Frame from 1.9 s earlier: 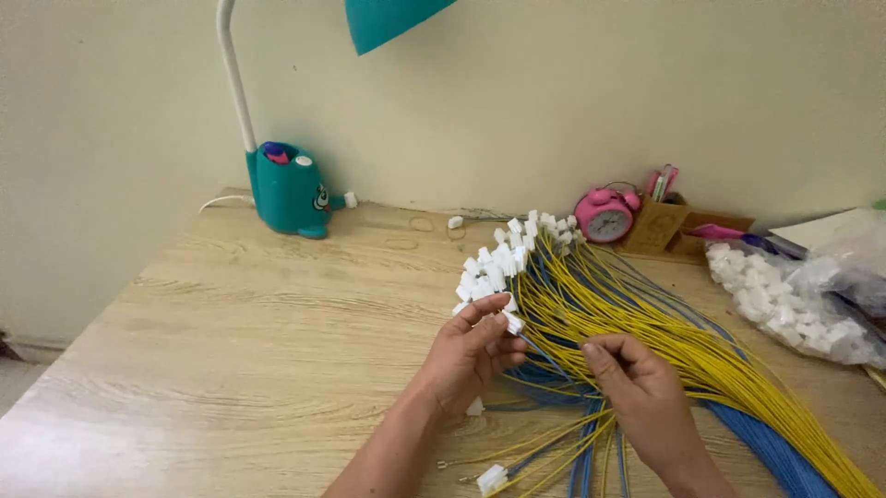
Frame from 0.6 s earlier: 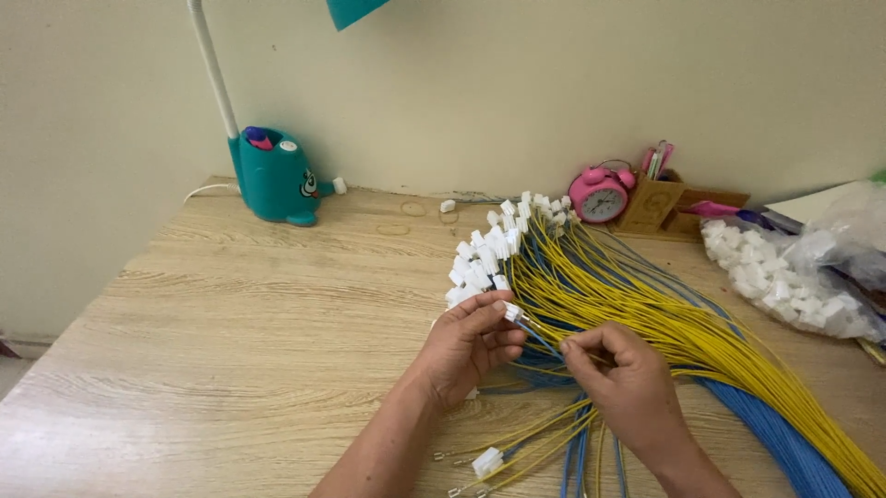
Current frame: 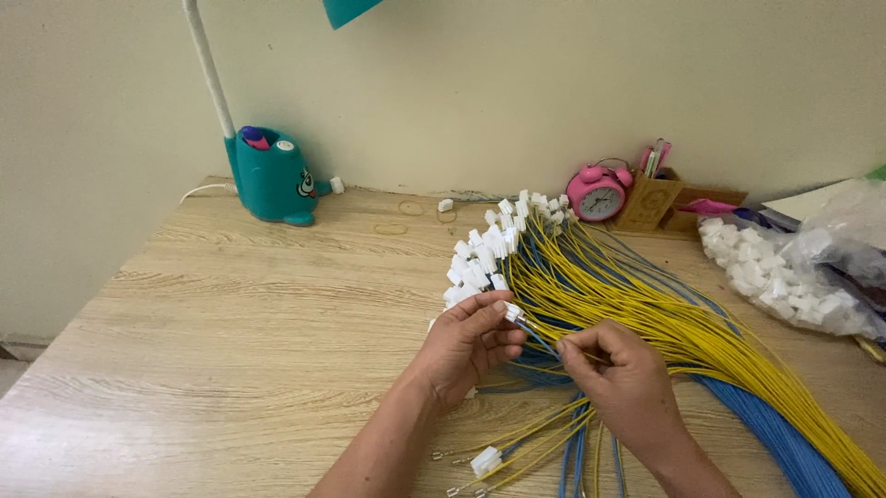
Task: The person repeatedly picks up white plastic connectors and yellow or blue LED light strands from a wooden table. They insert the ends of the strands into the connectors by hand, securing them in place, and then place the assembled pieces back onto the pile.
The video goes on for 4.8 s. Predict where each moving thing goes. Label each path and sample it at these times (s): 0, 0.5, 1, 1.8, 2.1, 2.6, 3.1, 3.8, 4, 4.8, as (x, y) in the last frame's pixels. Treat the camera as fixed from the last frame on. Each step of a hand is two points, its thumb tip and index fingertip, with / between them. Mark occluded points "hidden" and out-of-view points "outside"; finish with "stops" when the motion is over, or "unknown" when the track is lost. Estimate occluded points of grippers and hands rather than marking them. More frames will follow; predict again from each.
white connector with blue wire: (514, 313) (515, 313) (530, 325) (539, 331) (528, 315) (470, 295) hidden hidden hidden hidden
white connector with blue wire: (486, 461) (486, 461) (486, 461) (486, 461) (486, 461) (486, 461) (486, 461) (486, 461) (486, 461) (498, 431)
yellow wire with metal terminal: (509, 434) (509, 434) (509, 434) hidden hidden (500, 440) (521, 405) (579, 334) (598, 306) (613, 299)
left hand: (505, 308)/(510, 297) (510, 310)/(510, 297) (526, 320)/(526, 311) (536, 327)/(534, 316) (519, 314)/(523, 305) (469, 287)/(471, 276) (487, 288)/(498, 282) (529, 345)/(534, 341) (539, 377)/(531, 382) (499, 435)/(499, 416)
right hand: (563, 347)/(565, 356) (565, 350)/(569, 359) (559, 350)/(563, 353) (561, 349)/(564, 352) (559, 344)/(561, 330) (521, 431)/(516, 425) (534, 402)/(533, 408) (589, 331)/(587, 338) (606, 316)/(597, 312) (617, 311)/(610, 308)

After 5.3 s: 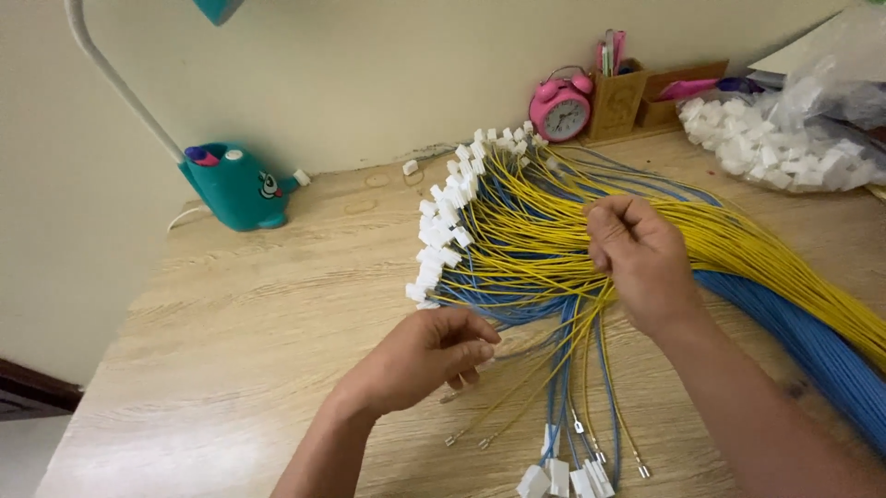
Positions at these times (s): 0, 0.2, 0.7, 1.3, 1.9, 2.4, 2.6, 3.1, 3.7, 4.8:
white connector with blue wire: (483, 353) (468, 336) (486, 363) (485, 405) (484, 398) hidden hidden hidden hidden (483, 267)
yellow wire with metal terminal: (587, 202) (644, 174) (634, 175) (509, 323) (495, 329) (544, 257) (537, 265) (520, 263) (515, 256) (592, 229)
left hand: (489, 348)/(493, 349) (467, 331)/(477, 325) (497, 374)/(500, 359) (492, 419)/(506, 403) (485, 412)/(504, 392) (483, 251)/(490, 240) (493, 250)/(493, 240) (488, 247)/(490, 256) (492, 245)/(491, 260) (474, 262)/(486, 246)
right hand: (594, 215)/(585, 221) (644, 187)/(638, 195) (639, 188)/(633, 193) (512, 326)/(512, 327) (493, 335)/(501, 335) (547, 262)/(551, 269) (538, 270)/(538, 274) (520, 266)/(524, 268) (519, 261)/(521, 276) (565, 238)/(555, 242)

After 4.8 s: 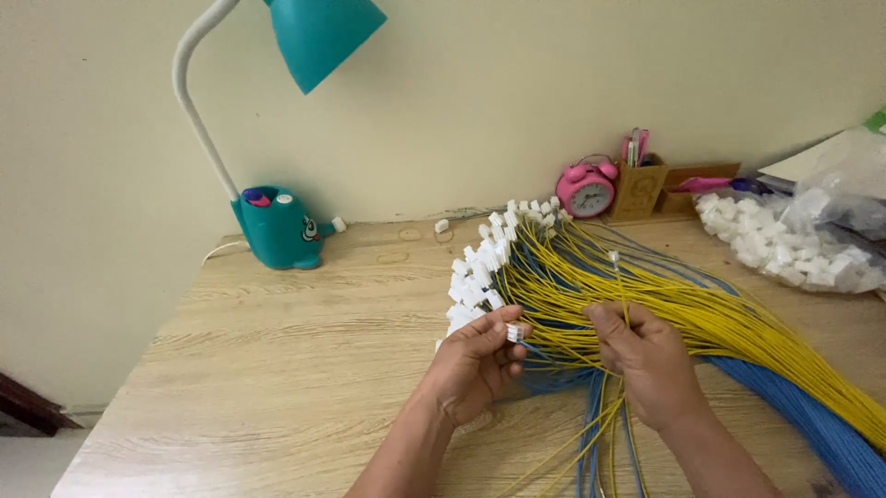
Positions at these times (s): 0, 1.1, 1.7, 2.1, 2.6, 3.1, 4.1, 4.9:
white connector with blue wire: (515, 332) (520, 335) (520, 334) (523, 333) (526, 336) (528, 337) (490, 320) hidden
yellow wire with metal terminal: (624, 307) (561, 340) (558, 345) (559, 347) (551, 346) (559, 351) hidden hidden
yellow wire with metal terminal: (550, 459) (550, 459) (550, 459) (550, 459) (550, 459) (550, 459) (550, 459) (556, 369)
left hand: (507, 326)/(519, 312) (512, 330)/(520, 314) (510, 329)/(518, 315) (513, 326)/(516, 316) (518, 329)/(522, 321) (520, 327)/(521, 320) (485, 318)/(492, 309) (497, 317)/(504, 310)
right hand: (598, 312)/(587, 315) (566, 345)/(572, 353) (560, 350)/(570, 357) (564, 353)/(567, 357) (553, 354)/(552, 348) (552, 350)/(561, 361) (534, 417)/(538, 426) (567, 370)/(563, 382)

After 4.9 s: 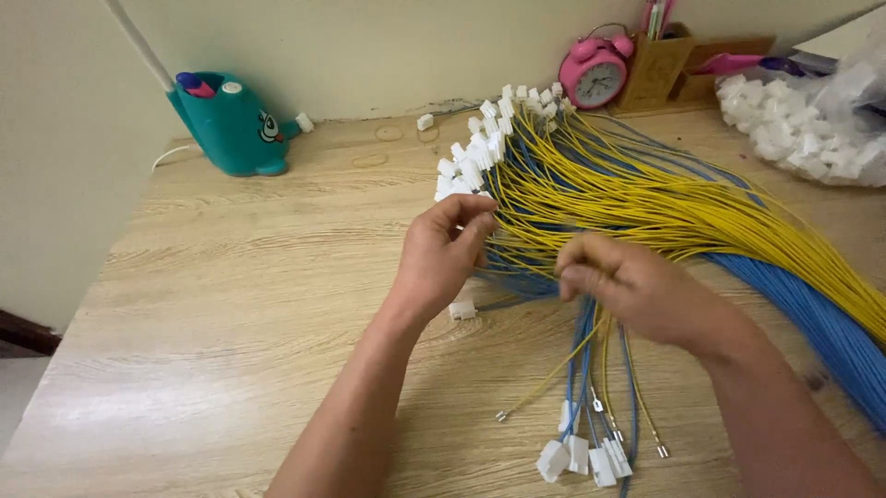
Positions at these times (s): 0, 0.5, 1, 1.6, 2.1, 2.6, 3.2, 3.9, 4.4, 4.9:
white connector with blue wire: (552, 461) (552, 461) (552, 461) (546, 463) (529, 439) (592, 477) (563, 470) hidden hidden hidden
white connector with blue wire: (577, 454) (577, 454) (577, 454) (577, 454) (577, 454) (567, 455) (556, 457) (518, 297) (499, 215) (500, 228)
yellow wire with metal terminal: (556, 271) (542, 375) (551, 392) (620, 203) (597, 223) (594, 228) (590, 235) (596, 230) stops
yellow wire with metal terminal: (551, 378) (533, 383) (547, 404) (620, 208) (597, 227) (593, 232) (589, 241) (597, 234) stops
left hand: (489, 218)/(497, 211) (506, 238)/(517, 227) (509, 260)/(517, 254) (562, 463)/(528, 410) (551, 463)/(509, 444) outside/(594, 451) (551, 489)/(566, 446) (532, 312)/(535, 302) (486, 196)/(496, 195) (480, 206)/(499, 211)
right hand: (566, 273)/(561, 286) (564, 418)/(561, 395) (573, 427)/(557, 421) (612, 240)/(607, 244) (595, 246)/(588, 256) (590, 250)/(586, 263) (582, 259)/(590, 279) (580, 250)/(567, 264) (568, 245)/(581, 265) (570, 238)/(565, 260)

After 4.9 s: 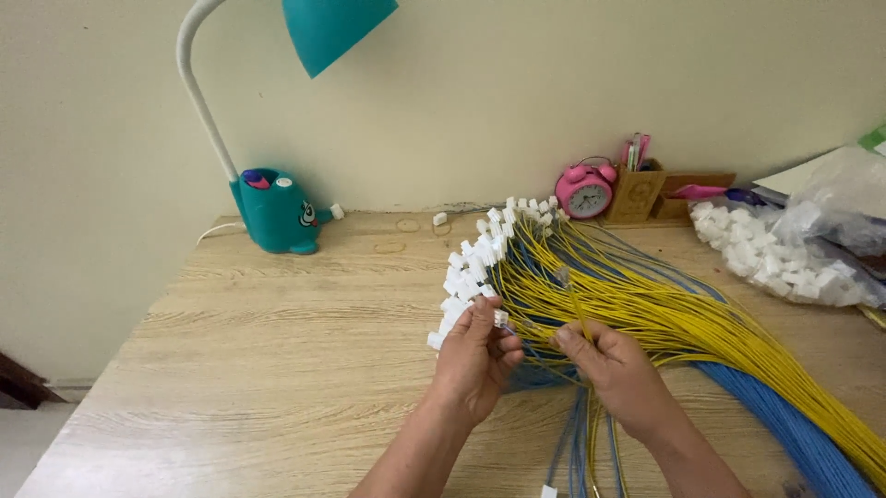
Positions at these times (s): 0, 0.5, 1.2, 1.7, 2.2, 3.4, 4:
white connector with blue wire: (500, 318) (514, 317) (514, 319) (516, 323) (524, 326) (525, 326) (450, 322)
yellow wire with metal terminal: (583, 324) (583, 321) (556, 329) (552, 338) (545, 343) hidden hidden
yellow wire with metal terminal: (586, 326) (586, 324) (583, 323) (563, 341) (545, 355) (543, 355) (603, 293)
left hand: (483, 298)/(499, 303) (499, 303)/(510, 301) (499, 305)/(512, 303) (504, 306)/(515, 305) (518, 308)/(520, 312) (519, 312)/(524, 318) (466, 304)/(461, 305)
right hand: (561, 333)/(556, 352) (562, 332)/(570, 352) (560, 340)/(562, 346) (560, 345)/(561, 346) (560, 356)/(553, 349) (543, 356)/(546, 348) (609, 310)/(587, 306)

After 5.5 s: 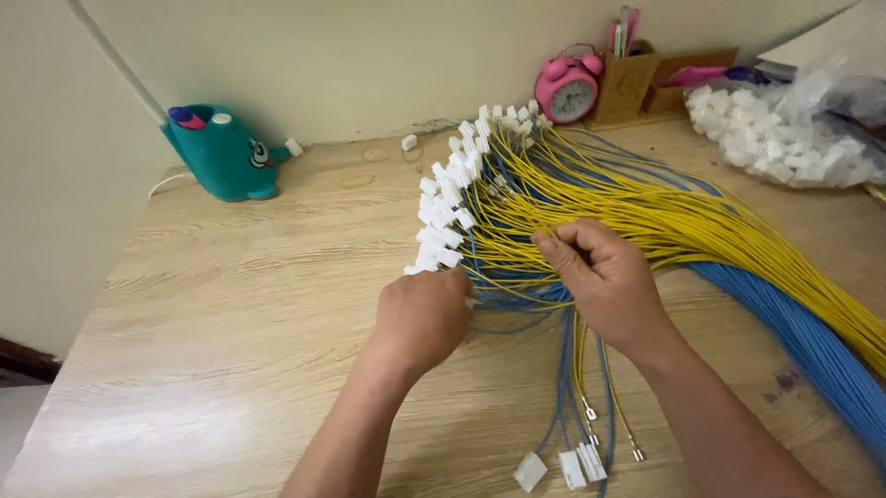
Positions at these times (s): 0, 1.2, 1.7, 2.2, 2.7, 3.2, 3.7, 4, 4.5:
yellow wire with metal terminal: (547, 232) (530, 246) (565, 229) (554, 244) (552, 244) (545, 251) (540, 243) (547, 245) (542, 251)
white connector with blue wire: hidden (478, 246) (478, 230) (483, 237) (488, 238) (496, 241) stops
left hand: (455, 302)/(459, 298) (487, 253)/(487, 232) (476, 226)/(477, 216) (476, 234)/(478, 220) (477, 234)/(481, 223) (493, 237)/(493, 228) (487, 235)/(494, 232) stops
right hand: (545, 231)/(540, 250) (538, 246)/(525, 256) (551, 243)/(548, 252) (550, 246)/(549, 263) (556, 246)/(577, 271) (546, 250)/(544, 274) (546, 248)/(547, 251) (552, 246)/(557, 264) (556, 242)/(556, 267)

